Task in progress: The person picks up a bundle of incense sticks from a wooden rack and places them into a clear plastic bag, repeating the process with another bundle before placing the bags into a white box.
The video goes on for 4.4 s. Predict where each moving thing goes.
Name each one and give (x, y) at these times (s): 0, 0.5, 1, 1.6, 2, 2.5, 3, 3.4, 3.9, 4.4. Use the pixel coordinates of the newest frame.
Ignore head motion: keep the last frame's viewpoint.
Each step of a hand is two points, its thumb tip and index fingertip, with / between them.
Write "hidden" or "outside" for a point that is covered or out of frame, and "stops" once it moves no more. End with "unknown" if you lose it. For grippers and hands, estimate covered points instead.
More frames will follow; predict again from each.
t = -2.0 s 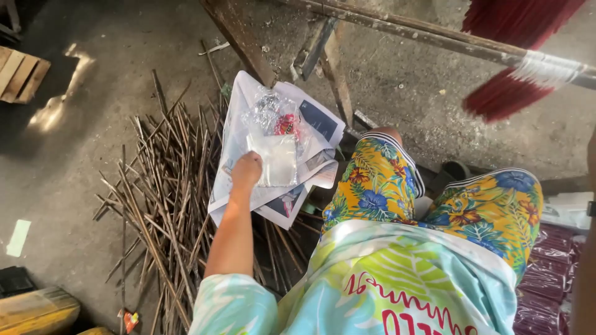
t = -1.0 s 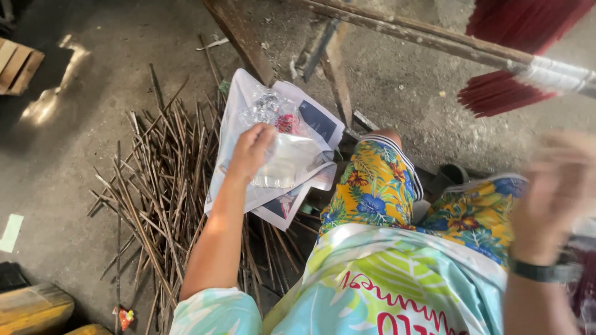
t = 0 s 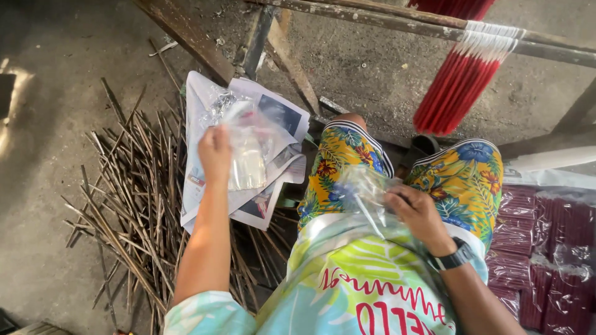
clear plastic bag: (365, 194) (400, 179) (395, 196) (385, 197) (401, 195) (437, 160) (430, 161) (428, 169) (426, 174) (408, 176)
long thin wooden rod: (438, 20) (438, 20) (438, 20) (438, 20) (438, 20) (438, 20) (438, 20) (438, 20) (438, 20) (459, 23)
left hand: (224, 129)/(228, 136) (222, 153)/(188, 147) (391, 197)/(408, 189) (388, 179)/(395, 190) (411, 160)/(408, 136) (455, 221)/(424, 190) (414, 175)/(411, 179) (400, 167)/(398, 174) (432, 126)/(425, 119) (442, 21)/(435, 32)
right hand: (385, 195)/(386, 202) (409, 184)/(401, 179) (410, 210)/(396, 220) (427, 239)/(421, 177) (438, 202)/(438, 206) (457, 192)/(440, 200) (442, 190)/(433, 188) (449, 183)/(453, 186) (462, 178)/(460, 174) (439, 185)/(434, 185)

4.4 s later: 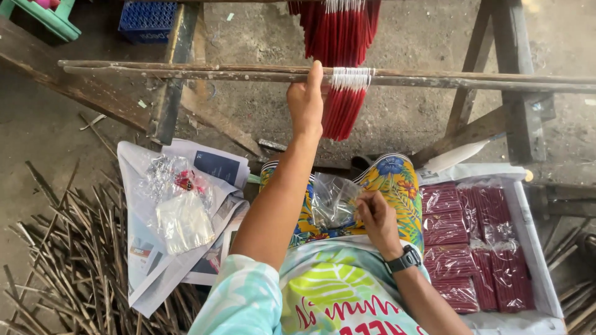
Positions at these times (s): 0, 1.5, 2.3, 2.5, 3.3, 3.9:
clear plastic bag: (333, 200) (330, 198) (332, 194) (334, 194) (331, 171) (341, 142)
bundle of red incense sticks: (344, 107) (351, 140) (343, 131) (344, 129) (346, 120) (349, 109)
long thin wooden rod: (331, 71) (308, 60) stops
left hand: (317, 71)/(319, 78) (366, 141)/(372, 125) (361, 138)/(358, 131) (362, 137)/(357, 129) (325, 144)/(328, 141) (332, 135)/(336, 130)
right hand: (360, 202)/(356, 202) (350, 195)/(344, 193) (354, 181)/(354, 183) (354, 169)/(353, 171) (360, 149)/(359, 150) (340, 144)/(343, 128)

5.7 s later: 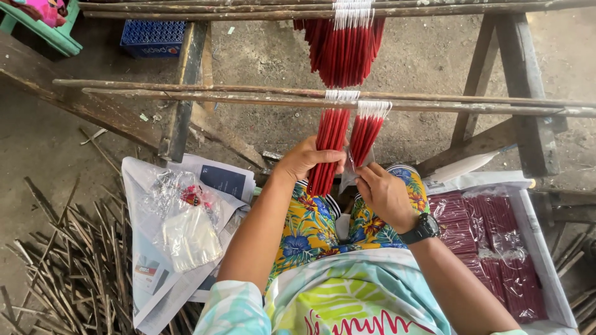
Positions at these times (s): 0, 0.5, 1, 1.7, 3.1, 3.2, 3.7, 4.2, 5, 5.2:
clear plastic bag: (352, 172) (346, 184) (346, 187) (347, 193) (349, 185) (349, 181) (345, 150) (350, 140) hidden hidden
bundle of red incense sticks: (366, 133) (369, 129) (371, 125) (370, 131) (368, 131) (369, 128) (366, 115) (361, 123) hidden hidden
bundle of red incense sticks: (329, 144) (330, 130) (336, 127) (332, 130) (330, 128) (331, 127) (338, 120) (340, 123) hidden hidden
long thin wooden rod: (340, 104) (340, 104) (340, 104) (340, 104) (340, 104) (340, 104) (340, 104) (310, 104) outside outside
long thin wooden rod: (317, 94) (301, 83) (307, 85) (305, 88) (296, 94) (296, 94) (296, 94) (275, 79) (274, 330) (259, 329)
left hand: (345, 154)/(346, 152) (346, 120)/(337, 118) (348, 116)/(337, 110) (345, 118)/(332, 115) (354, 137)/(342, 134) (356, 143)/(350, 136) (307, 127)/(292, 104) (292, 90)/(286, 81) outside/(286, 312) (295, 328)/(270, 320)
right hand: (356, 179)/(355, 172) (353, 186)/(354, 179) (351, 190)/(346, 171) (355, 197)/(347, 183) (353, 174)/(355, 173) (353, 167)/(355, 165) (352, 140)/(353, 137) (378, 120)/(380, 117) outside/(331, 325) outside/(320, 325)

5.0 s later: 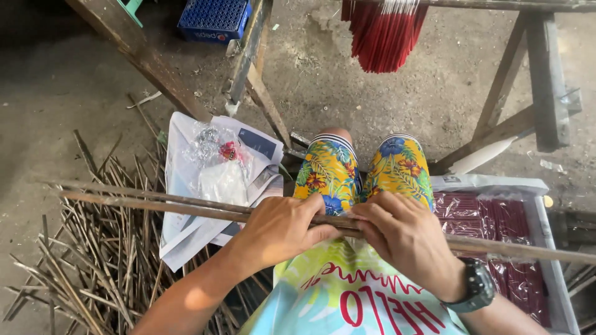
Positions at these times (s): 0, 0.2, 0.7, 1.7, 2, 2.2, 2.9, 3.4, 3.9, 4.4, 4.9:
clear plastic bag: hidden hidden hidden (352, 215) (362, 210) (367, 208) (353, 214) (366, 204) (377, 202) (380, 200) (354, 189)
bundle of red incense sticks: hidden hidden hidden (354, 217) (364, 212) (369, 209) (353, 216) (365, 208) (372, 207) (378, 203) (349, 203)
bundle of red incense sticks: hidden hidden hidden (347, 212) (358, 207) (363, 205) (346, 217) (358, 203) (365, 201) (372, 198) (339, 201)
long thin wooden rod: (335, 230) (323, 227) (317, 239) (386, 233) (399, 228) (384, 223) (259, 191) (151, 222) hidden hidden hidden
long thin wooden rod: (307, 218) (294, 217) (248, 217) (91, 177) hidden hidden hidden hidden hidden hidden hidden
left hand: (337, 232)/(316, 214) (322, 225)/(303, 215) (306, 228)/(286, 218) (54, 247)/(71, 254) (330, 236)/(324, 222) (326, 226)/(322, 218) (234, 193)/(206, 184) outside/(14, 242) (126, 214)/(136, 221) (366, 219)/(364, 214) (339, 168)/(335, 169)
right hand: (357, 223)/(357, 211) (341, 226)/(347, 215) (329, 226)/(335, 215) (368, 203)/(372, 202) (375, 195)/(379, 192) (382, 193)/(385, 190) (368, 216)/(370, 204) (385, 203)/(387, 193) (409, 190)/(398, 182) (396, 196)/(394, 173) (359, 224)/(353, 201)

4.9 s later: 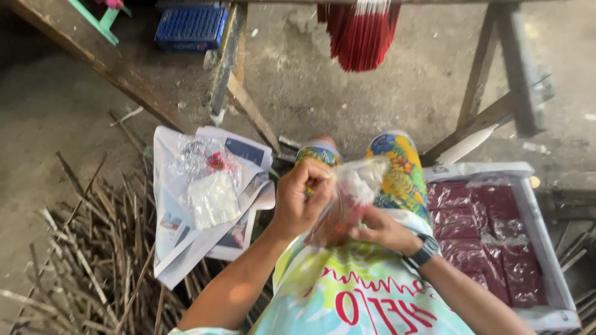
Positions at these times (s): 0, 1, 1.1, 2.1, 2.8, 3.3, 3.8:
clear plastic bag: (346, 197) (357, 179) (355, 173) (551, 247) (484, 268) (490, 261) (480, 263)
bundle of red incense sticks: (343, 212) (365, 191) (361, 187) (551, 250) (484, 269) (490, 262) (480, 265)
bundle of red incense sticks: (333, 210) (356, 190) (354, 188) (548, 239) (484, 262) (490, 255) (480, 258)
left hand: (330, 180)/(325, 181) (349, 186)/(340, 172) (357, 190)/(340, 164) (356, 195)/(352, 182) (356, 194)/(351, 182) stops
right hand: (356, 230)/(348, 207) (352, 199)/(355, 183) (343, 210)/(348, 194) (570, 270)/(572, 254) (445, 285)/(446, 287) (452, 276)/(470, 265) (451, 276)/(488, 274)

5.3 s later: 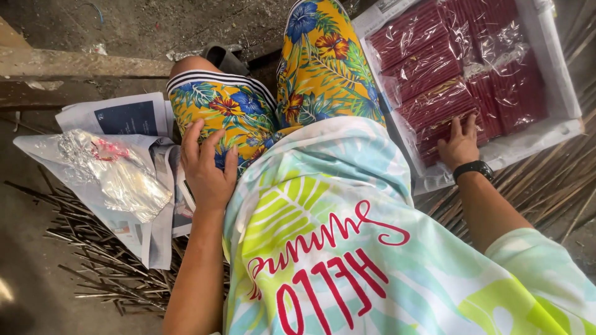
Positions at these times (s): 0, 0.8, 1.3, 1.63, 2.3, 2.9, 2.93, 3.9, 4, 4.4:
clear plastic bag: hidden hidden hidden hidden hidden (50, 259) (50, 259) (29, 207) (83, 196) (85, 173)
left hand: (234, 146)/(223, 132) (233, 142)/(222, 129) (151, 114)/(143, 106) outside outside (97, 147)/(103, 162) (101, 154)/(114, 176) (53, 225)/(74, 217) (93, 214)/(110, 218) (82, 165)/(121, 180)
right hand: (439, 143)/(458, 119) (444, 142)/(447, 143) (434, 115)/(435, 113) (293, 88)/(293, 84) (266, 93)/(270, 93) (294, 89)/(294, 84) (294, 89)/(292, 85) (243, 130)/(234, 115) (209, 171)/(192, 135) (189, 218)/(176, 168)

